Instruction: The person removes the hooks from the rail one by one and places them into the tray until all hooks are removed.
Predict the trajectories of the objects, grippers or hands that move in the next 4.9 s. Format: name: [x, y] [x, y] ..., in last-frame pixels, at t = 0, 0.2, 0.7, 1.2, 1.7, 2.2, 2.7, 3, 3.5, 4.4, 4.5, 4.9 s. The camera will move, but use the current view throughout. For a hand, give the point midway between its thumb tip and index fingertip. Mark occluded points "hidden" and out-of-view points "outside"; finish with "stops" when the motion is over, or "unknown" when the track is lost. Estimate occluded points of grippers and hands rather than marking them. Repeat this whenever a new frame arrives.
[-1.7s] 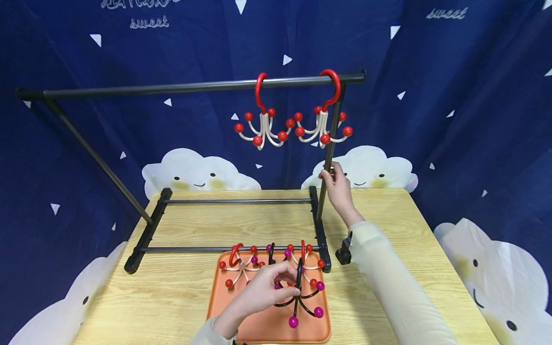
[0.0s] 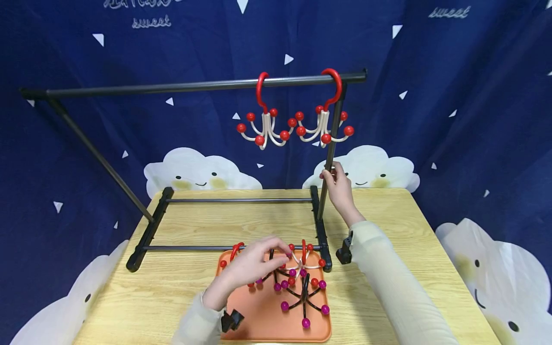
white multi-prong hook with red balls: [266, 119] [266, 119] [266, 119] [266, 119] [265, 120] [265, 121] [263, 120] [257, 115] [252, 126] [258, 186] [258, 191] [264, 222]
left hand: [293, 255] [280, 221] [251, 150] [256, 105] [265, 99] [271, 100] [265, 96] [256, 89] [248, 100] [256, 163] [257, 170] [266, 202]

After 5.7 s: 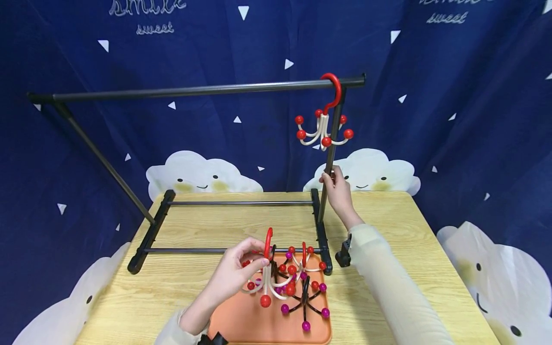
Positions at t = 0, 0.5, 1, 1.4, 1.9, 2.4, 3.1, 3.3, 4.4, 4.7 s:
white multi-prong hook with red balls: [267, 274] [268, 298] [270, 300] [272, 305] stops
left hand: [272, 256] [272, 285] [272, 294] [273, 306] [273, 309] [271, 281] [287, 210] [289, 193] [328, 108] [334, 103]

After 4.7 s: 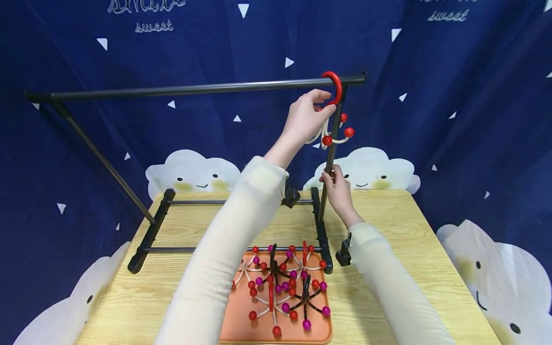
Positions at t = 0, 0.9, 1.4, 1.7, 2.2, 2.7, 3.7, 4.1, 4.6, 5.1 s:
white multi-prong hook with red balls: [324, 123] [321, 120] [309, 113] [300, 116] [287, 136] [268, 169] [236, 228] [225, 254] [217, 287] hidden
left hand: [335, 102] [327, 101] [313, 95] [302, 97] [286, 120] [264, 155] [231, 216] [220, 244] [213, 277] unknown
right hand: [326, 172] [326, 172] [326, 172] [326, 172] [326, 172] [326, 172] [334, 155] stops

